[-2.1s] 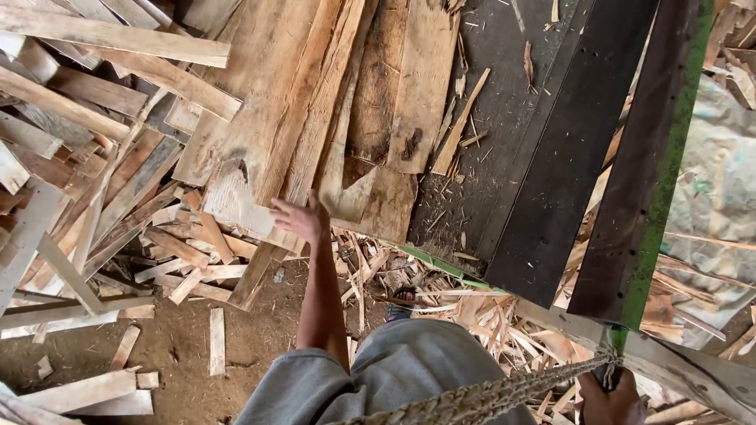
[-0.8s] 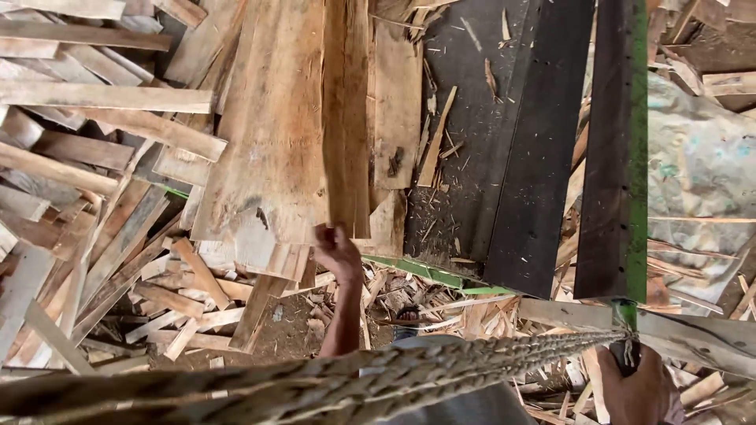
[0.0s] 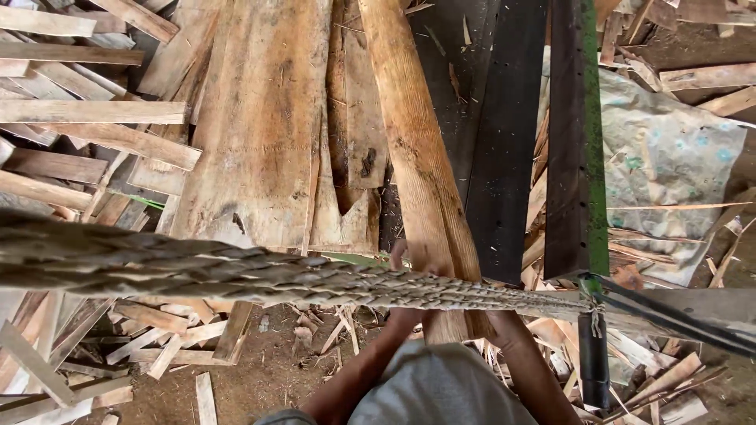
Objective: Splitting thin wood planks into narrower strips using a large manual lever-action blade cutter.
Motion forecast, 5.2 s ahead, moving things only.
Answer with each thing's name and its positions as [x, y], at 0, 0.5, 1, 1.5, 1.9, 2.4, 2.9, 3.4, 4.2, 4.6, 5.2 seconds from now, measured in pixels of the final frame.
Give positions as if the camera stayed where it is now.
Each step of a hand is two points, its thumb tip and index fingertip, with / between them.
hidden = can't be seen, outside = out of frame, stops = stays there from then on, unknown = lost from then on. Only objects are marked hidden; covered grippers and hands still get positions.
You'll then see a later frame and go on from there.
long thin wood plank: [416, 159] [446, 160] [489, 171] [475, 171] [467, 172] [448, 176] [471, 180] [497, 183] [494, 190] [490, 177] [478, 178]
left hand: [445, 280]/[425, 258] [448, 251]/[442, 241] [445, 257]/[457, 249] [466, 239]/[455, 226] [450, 232]/[444, 228] [417, 240]/[426, 241] [445, 231]/[444, 220] [494, 235]/[500, 240] [460, 278]/[455, 275] [459, 282]/[451, 275] [446, 282]/[436, 271]
right hand: [469, 290]/[459, 286] [475, 309]/[479, 305] [507, 309]/[486, 312] [467, 308]/[478, 319] [473, 297]/[499, 271] [484, 302]/[486, 289] [499, 316]/[490, 302] [448, 302]/[465, 275] [541, 315]/[540, 309] [572, 341]/[570, 336] [599, 343]/[597, 339]

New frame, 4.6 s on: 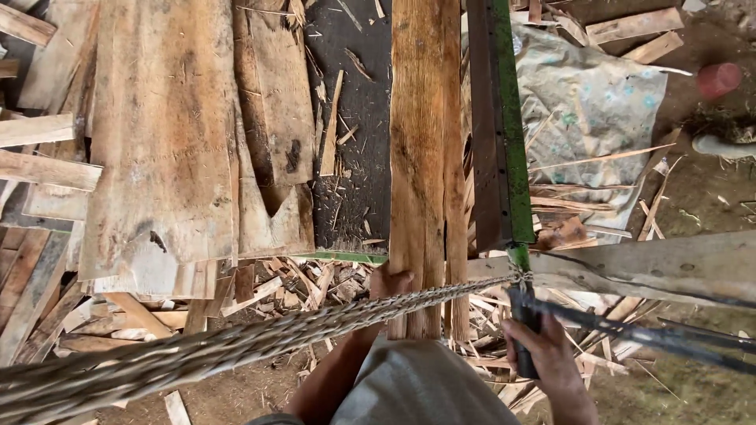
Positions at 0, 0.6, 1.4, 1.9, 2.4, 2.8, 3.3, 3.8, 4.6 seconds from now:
long thin wood plank: [425, 159] [414, 161] [422, 157] [429, 144] [433, 146] [431, 148] [410, 143] [408, 152] [429, 169]
green lever blade with black handle: [497, 136] [498, 137] [478, 153] [484, 150] [490, 152] [491, 152] [486, 151] [506, 145] [506, 145]
left hand: [411, 270]/[402, 264] [398, 272]/[388, 262] [408, 250]/[403, 250] [415, 207]/[409, 203] [418, 200]/[408, 197] [412, 197]/[410, 203] [400, 208]/[392, 203] [395, 248]/[402, 239] [405, 234]/[396, 228]
right hand: [511, 317]/[510, 311] [528, 320]/[529, 314] [478, 319]/[487, 310] [488, 311]/[503, 303] [493, 312]/[506, 306] [493, 313]/[504, 304] [489, 312]/[498, 317] [413, 300]/[417, 262] [448, 298]/[446, 299]

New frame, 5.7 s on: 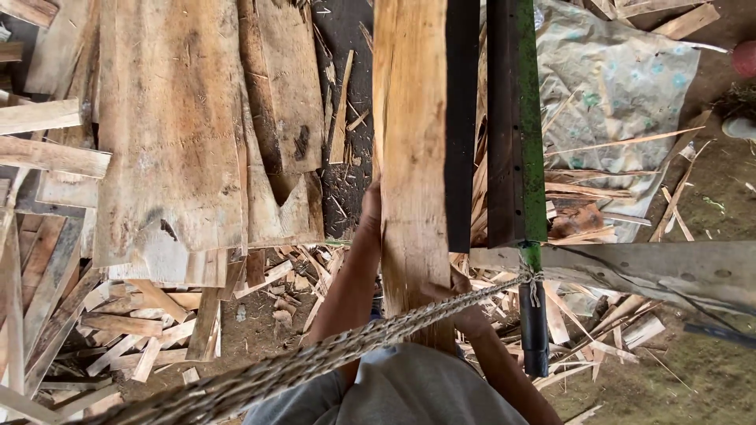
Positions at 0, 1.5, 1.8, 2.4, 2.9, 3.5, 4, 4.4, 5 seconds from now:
long thin wood plank: [413, 165] [397, 167] [419, 169] [429, 169] [439, 175] [438, 175] [429, 182] [427, 188] [440, 161]
green lever blade with black handle: [514, 136] [514, 136] [514, 136] [524, 141] [506, 139] [512, 129] [523, 132] [511, 144] [495, 137]
left hand: [384, 172]/[389, 161] [378, 221]/[379, 197] [390, 230]/[400, 217] [409, 275]/[395, 243] [422, 277]/[419, 257] [416, 281]/[415, 272] [401, 290]/[400, 277] [405, 292]/[406, 274] [426, 246]/[428, 240]
right hand: [433, 292]/[435, 266] [433, 176]/[436, 176] [452, 194]/[452, 200] [523, 315]/[516, 307] [520, 321]/[522, 309] [530, 319]/[529, 302] [530, 310]/[529, 304] [523, 314]/[524, 306] [507, 308]/[515, 301]

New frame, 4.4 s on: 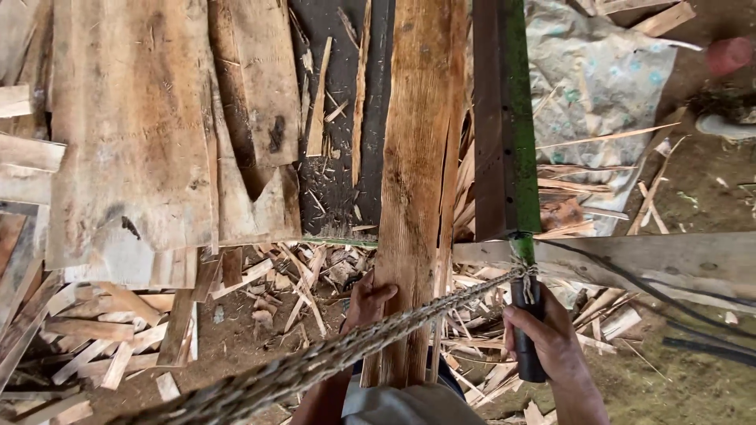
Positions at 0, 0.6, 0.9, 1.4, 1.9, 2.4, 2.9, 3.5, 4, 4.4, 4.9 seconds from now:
long thin wood plank: [416, 183] [429, 156] [434, 145] [441, 135] [444, 141] [432, 140] [415, 160] [412, 171] [412, 150] [415, 126] [400, 124]
green lever blade with black handle: [504, 136] [491, 127] [494, 124] [494, 123] [534, 132] [515, 150] [574, 184] [574, 184] [574, 184] [574, 184] [525, 138]
narrow wood offcut strip: hidden hidden hidden hidden hidden hidden hidden hidden [485, 253] [470, 180] [466, 149]
left hand: [394, 288]/[395, 271] [415, 242]/[417, 236] [426, 217]/[423, 214] [432, 195]/[427, 193] [435, 186]/[426, 184] [427, 188]/[421, 176] [412, 215]/[404, 204] [412, 223]/[397, 221] [410, 207]/[390, 187] [443, 228]/[405, 190] [405, 204]/[372, 173]
right hand: [512, 310]/[513, 301] [495, 304]/[504, 296] [493, 300]/[501, 291] [485, 295]/[494, 294] [510, 297]/[519, 299] [474, 297]/[482, 299] [494, 293]/[483, 281] [439, 269]/[438, 264] [484, 334]/[491, 336] [487, 311]/[490, 306] [502, 295]/[516, 279]

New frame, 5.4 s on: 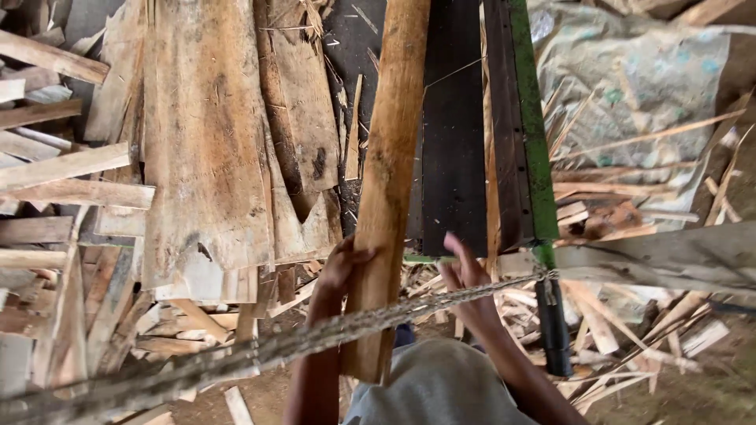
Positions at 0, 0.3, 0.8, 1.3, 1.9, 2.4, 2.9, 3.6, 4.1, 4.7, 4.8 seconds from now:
long thin wood plank: [387, 177] [370, 193] [378, 181] [404, 168] [448, 123] [450, 138] [449, 152] [446, 168] [441, 176] [433, 172] [435, 171]
green lever blade with black handle: [520, 136] [520, 136] [520, 136] [520, 136] [520, 136] [520, 136] [501, 159] [501, 169] [492, 164] [482, 163] [483, 162]
left hand: [372, 249]/[367, 234] [337, 296]/[335, 273] [344, 285]/[350, 265] [394, 230]/[394, 213] [448, 234]/[447, 210] [442, 237]/[437, 231] [439, 231]/[432, 230] [437, 225]/[431, 226] [435, 252]/[431, 250] [428, 254]/[427, 250] [427, 254]/[427, 250]
right hand: [440, 263]/[449, 237] [422, 161]/[442, 129] [419, 143]/[419, 149] [437, 327]/[436, 317] [429, 261]/[438, 240] [530, 285]/[514, 274] [507, 291]/[515, 283] [512, 301]/[521, 282] [516, 300]/[521, 274] stops

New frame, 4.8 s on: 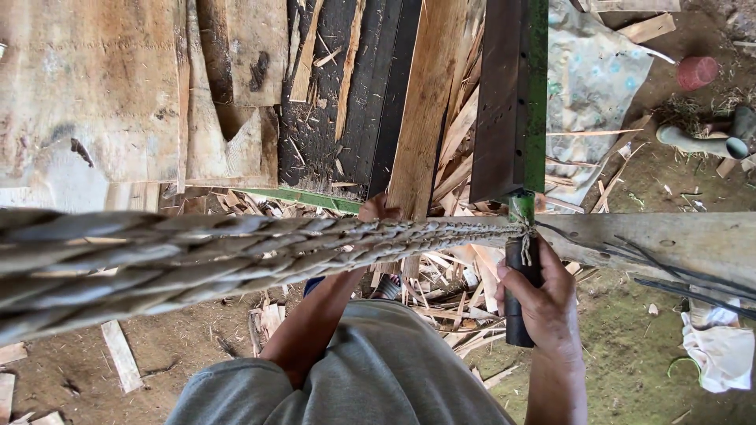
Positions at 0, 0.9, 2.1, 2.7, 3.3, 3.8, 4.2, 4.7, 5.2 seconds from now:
long thin wood plank: [422, 124] [427, 122] [444, 104] [429, 77] [400, 71] [339, 114] [334, 111] [318, 129] [228, 106]
green lever blade with black handle: [512, 112] [493, 116] [484, 119] [495, 95] [525, 84] stops
left hand: [396, 210]/[396, 206] [401, 195]/[402, 188] [424, 137]/[426, 132] [409, 148]/[402, 135] [361, 187]/[354, 176] [250, 269]/[256, 234] [314, 154]/[323, 157] [343, 130]/[364, 150] [165, 115]/[181, 116]
right hand: [500, 266]/[508, 239] [472, 269]/[485, 247] [456, 259]/[473, 243] [456, 264]/[480, 243] [457, 270]/[477, 243] [348, 137]/[367, 134] [317, 168]/[330, 160] [336, 176]/[329, 164] [387, 144]/[376, 139]

